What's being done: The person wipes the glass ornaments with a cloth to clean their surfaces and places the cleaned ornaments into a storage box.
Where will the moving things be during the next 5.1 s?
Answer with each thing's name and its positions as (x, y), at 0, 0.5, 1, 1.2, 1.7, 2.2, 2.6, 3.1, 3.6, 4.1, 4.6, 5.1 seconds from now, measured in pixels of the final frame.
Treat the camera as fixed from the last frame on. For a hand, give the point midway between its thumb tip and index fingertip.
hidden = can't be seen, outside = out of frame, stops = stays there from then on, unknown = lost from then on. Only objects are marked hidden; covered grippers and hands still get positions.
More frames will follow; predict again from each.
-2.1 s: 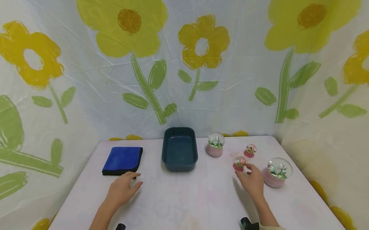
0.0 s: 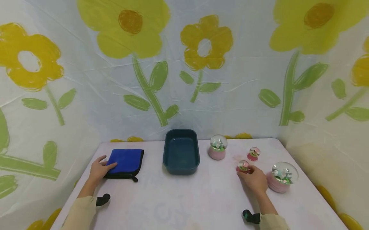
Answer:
blue cloth with black trim: (125, 163) (127, 163) (127, 164) (127, 162) (125, 161) (129, 161) (133, 160) (136, 159) (145, 157) (159, 157) (173, 159) (179, 162)
small snow globe with bright pink base: (243, 167) (243, 168) (242, 167) (242, 167) (243, 168) (241, 163) (241, 157) (228, 153) (212, 154) (194, 160) (185, 162) (185, 164)
left hand: (118, 160) (122, 157) (126, 157) (125, 156) (123, 156) (128, 155) (132, 154) (136, 152) (145, 152) (160, 153) (176, 153) (181, 155)
right hand: (249, 171) (250, 172) (249, 170) (250, 171) (249, 172) (246, 166) (245, 161) (234, 155) (220, 157) (205, 162) (197, 163) (197, 165)

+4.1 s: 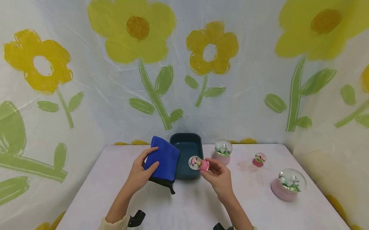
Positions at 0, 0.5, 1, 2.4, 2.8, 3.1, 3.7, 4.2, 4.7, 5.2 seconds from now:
blue cloth with black trim: (163, 160) (177, 162) (183, 165) (179, 177) (180, 181) (180, 183) (183, 185) stops
small snow globe with bright pink base: (198, 164) (189, 165) (189, 168) (187, 170) (188, 169) (187, 171) (189, 174) (191, 174) (192, 171) (191, 174)
left hand: (164, 156) (180, 157) (185, 159) (191, 169) (192, 168) (192, 168) (195, 173) stops
right hand: (209, 166) (201, 167) (201, 170) (197, 172) (199, 172) (198, 174) stops

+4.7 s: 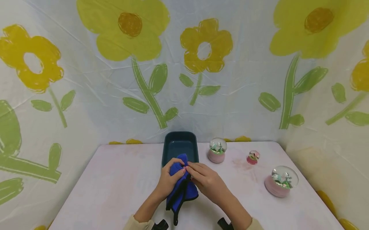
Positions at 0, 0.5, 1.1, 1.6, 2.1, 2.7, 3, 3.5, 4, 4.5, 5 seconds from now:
small snow globe with bright pink base: (186, 169) (185, 172) (183, 172) (183, 173) (185, 175) (184, 177) (187, 178) (186, 177) (189, 178) (186, 176) (185, 173)
left hand: (190, 167) (189, 169) (186, 171) (187, 171) (189, 173) (188, 174) (191, 174) (191, 174) (195, 179) (191, 175) (190, 172)

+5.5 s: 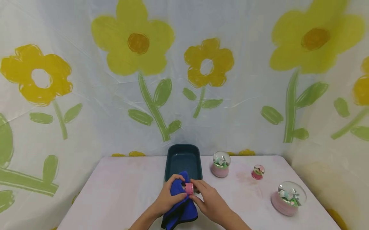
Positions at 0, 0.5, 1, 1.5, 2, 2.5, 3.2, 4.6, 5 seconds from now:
left hand: (192, 186) (192, 187) (194, 185) (192, 184) (192, 183) (192, 181) (187, 178) (189, 185) (190, 187)

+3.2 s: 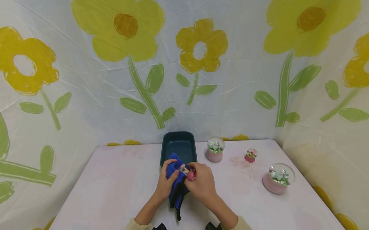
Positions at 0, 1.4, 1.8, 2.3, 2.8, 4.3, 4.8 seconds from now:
blue cloth with black trim: (176, 182) (176, 187) (177, 188) (177, 186) (176, 188) (180, 191) (179, 194)
small snow globe with bright pink base: (187, 172) (182, 176) (183, 175) (183, 175) (184, 175) (187, 177) (188, 179)
left hand: (183, 165) (185, 172) (185, 174) (184, 167) (186, 171) (191, 172) (191, 171)
right hand: (193, 172) (188, 178) (189, 176) (190, 177) (189, 175) (193, 180) (192, 180)

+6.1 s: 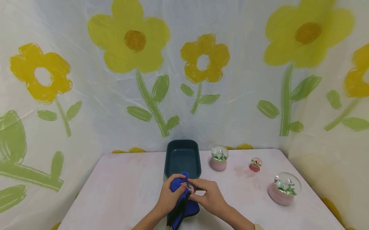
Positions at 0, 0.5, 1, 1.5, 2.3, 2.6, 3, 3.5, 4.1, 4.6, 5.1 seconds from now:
blue cloth with black trim: (181, 200) (180, 199) (180, 199) (179, 196) (173, 195) (166, 191) (161, 188) (158, 186) stops
small snow globe with bright pink base: (189, 187) (189, 186) (189, 188) (188, 185) (192, 171) (190, 156) (183, 144) (179, 141) (177, 146) (176, 150) (176, 151)
left hand: (191, 181) (192, 181) (191, 179) (192, 181) (180, 176) (170, 171) (162, 168) (158, 166) stops
right hand: (193, 189) (194, 187) (193, 188) (195, 183) (199, 167) (196, 151) (189, 140) (184, 137) (182, 141) (182, 145) (181, 147)

